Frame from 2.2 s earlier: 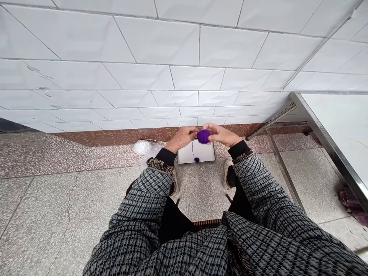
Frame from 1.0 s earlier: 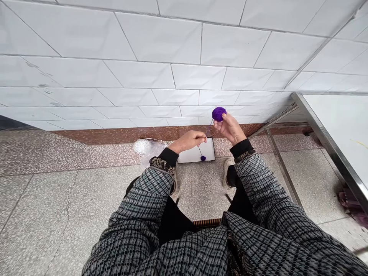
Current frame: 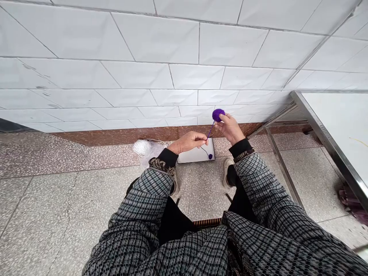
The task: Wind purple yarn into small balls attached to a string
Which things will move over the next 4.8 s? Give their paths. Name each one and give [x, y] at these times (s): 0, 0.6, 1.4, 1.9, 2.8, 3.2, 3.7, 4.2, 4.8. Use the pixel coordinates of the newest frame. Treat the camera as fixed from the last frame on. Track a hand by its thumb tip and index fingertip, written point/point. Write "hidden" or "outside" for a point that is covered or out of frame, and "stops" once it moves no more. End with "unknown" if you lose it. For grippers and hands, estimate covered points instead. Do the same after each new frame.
large purple yarn ball: [219, 115] [212, 123] [203, 139] [214, 118] [211, 125] [207, 134] [210, 122] [203, 142] [199, 129]
small purple yarn ball: [210, 156] [212, 158] [211, 158] [211, 152] [209, 147] [209, 147] [211, 148] [211, 148] [217, 166]
left hand: [206, 142]/[206, 146] [201, 136]/[201, 140] [198, 131]/[199, 134] [206, 142]/[207, 146] [206, 143]/[206, 147] [198, 134]/[198, 138] [206, 145]/[205, 149] [198, 134]/[197, 138] [198, 147]/[196, 149]
right hand: [217, 114]/[220, 114] [213, 126]/[210, 120] [205, 143]/[201, 135] [212, 120]/[216, 115] [209, 128]/[212, 121] [210, 138]/[205, 129] [209, 123]/[213, 118] [207, 147]/[201, 137] [199, 134]/[201, 126]

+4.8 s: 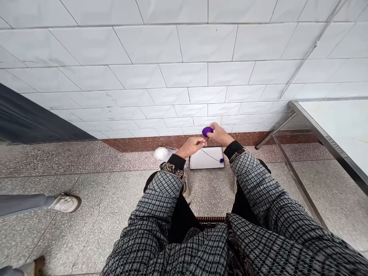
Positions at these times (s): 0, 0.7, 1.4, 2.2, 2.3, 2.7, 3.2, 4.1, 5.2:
large purple yarn ball: [208, 132] [213, 124] [211, 137] [210, 145] [212, 139] [218, 129] [214, 134] [220, 124] [224, 128]
small purple yarn ball: [221, 160] [223, 166] [220, 165] [220, 163] [219, 163] [218, 165] [218, 160] [213, 163] [213, 165]
left hand: [206, 144]/[205, 147] [211, 144]/[209, 147] [207, 138]/[206, 141] [206, 137]/[206, 139] [205, 137]/[205, 139] [212, 143]/[212, 145] [206, 137]/[207, 139] [211, 142]/[211, 145] [217, 144]/[217, 146]
right hand: [207, 136]/[209, 129] [212, 125]/[216, 123] [213, 140]/[211, 133] [213, 148]/[209, 141] [214, 142]/[211, 134] [216, 131]/[220, 126] [216, 136]/[215, 129] [220, 126]/[222, 121] [222, 130]/[227, 125]

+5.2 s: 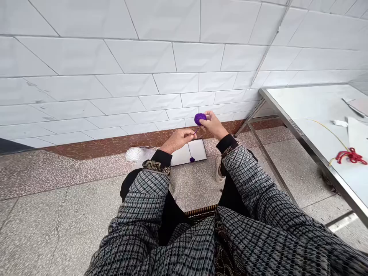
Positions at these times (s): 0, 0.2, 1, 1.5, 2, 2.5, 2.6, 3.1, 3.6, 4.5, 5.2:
large purple yarn ball: [200, 119] [196, 136] [197, 126] [198, 118] [196, 132] [199, 117] [201, 114] [198, 123] [198, 117] [192, 137] [195, 128]
left hand: [194, 136]/[195, 139] [191, 131]/[192, 134] [194, 137]/[195, 140] [188, 131]/[189, 134] [191, 134]/[191, 137] [190, 132]/[190, 135] [191, 133]/[191, 136] [193, 136]/[193, 139] [189, 133]/[189, 136] [187, 130]/[187, 133] [189, 132]/[190, 135]
right hand: [198, 121]/[203, 116] [197, 139]/[196, 132] unknown

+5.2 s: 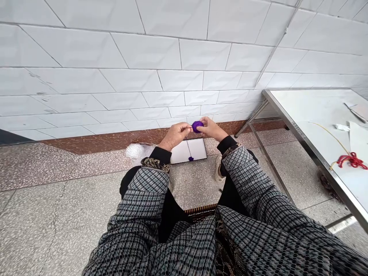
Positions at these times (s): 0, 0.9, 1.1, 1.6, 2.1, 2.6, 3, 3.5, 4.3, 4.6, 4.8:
large purple yarn ball: [197, 126] [195, 137] [195, 138] [200, 121] [195, 132] [200, 123] [195, 133] [198, 129] [200, 121] [192, 133] [194, 111]
small purple yarn ball: [191, 159] [193, 158] [192, 158] [188, 160] [187, 159] [196, 155] [195, 153] [192, 152] [184, 158] [185, 156] [184, 154]
left hand: [191, 130]/[192, 133] [191, 132]/[192, 134] [190, 131]/[190, 134] [194, 135]/[195, 138] [190, 129]/[190, 133] [194, 133]/[194, 136] [190, 130]/[189, 133] [193, 134]/[194, 137] [194, 137]/[195, 140] [188, 129]/[187, 132] [190, 129]/[190, 132]
right hand: [196, 129]/[199, 123] [196, 138]/[196, 132] [196, 138]/[194, 132] [199, 124]/[203, 119] [199, 132]/[196, 125] [199, 125]/[202, 119] [197, 133]/[195, 126] [197, 131]/[198, 125] [198, 123]/[202, 118] [195, 135]/[191, 129] [195, 112]/[195, 109]

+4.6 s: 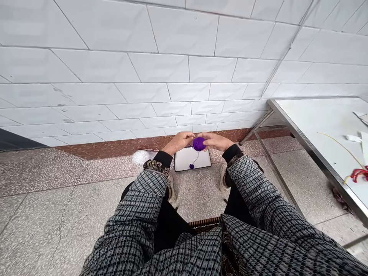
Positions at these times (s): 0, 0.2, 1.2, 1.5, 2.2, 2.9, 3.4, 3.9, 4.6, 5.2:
large purple yarn ball: [199, 143] [201, 122] [202, 125] [203, 125] [200, 140] [200, 137] [206, 120] [198, 144] [208, 118] [198, 144]
small purple yarn ball: [191, 166] [190, 164] [197, 157] [197, 159] [197, 158] [192, 159] [190, 152] [187, 155] [191, 155] [187, 156]
right hand: [201, 146]/[198, 139] [202, 124]/[202, 120] [203, 125]/[201, 124] [203, 124]/[204, 123] [201, 142]/[200, 137] [199, 138]/[200, 133] [207, 120]/[208, 119] [199, 146]/[196, 140] [208, 118]/[210, 116] [201, 148]/[194, 141]

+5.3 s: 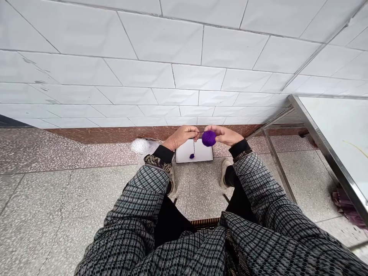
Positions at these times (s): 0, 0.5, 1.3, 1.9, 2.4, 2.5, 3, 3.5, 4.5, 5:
large purple yarn ball: [209, 138] [221, 120] [208, 133] [215, 120] [205, 142] [209, 132] [212, 124] [206, 131] [220, 113] [203, 142]
left hand: [199, 134]/[197, 139] [197, 139]/[203, 133] [204, 134]/[202, 139] [206, 142]/[205, 146] [199, 133]/[198, 137] [198, 132]/[197, 136] [205, 143]/[201, 146] [197, 133]/[196, 136] [201, 136]/[200, 140] [199, 137]/[198, 140]
right hand: [213, 141]/[205, 132] [224, 120]/[216, 111] [208, 136]/[207, 129] [214, 119]/[218, 118] [209, 144]/[202, 136] [213, 134]/[207, 126] [211, 125]/[215, 121] [209, 134]/[206, 124] [221, 115]/[220, 110] [205, 146]/[201, 138]

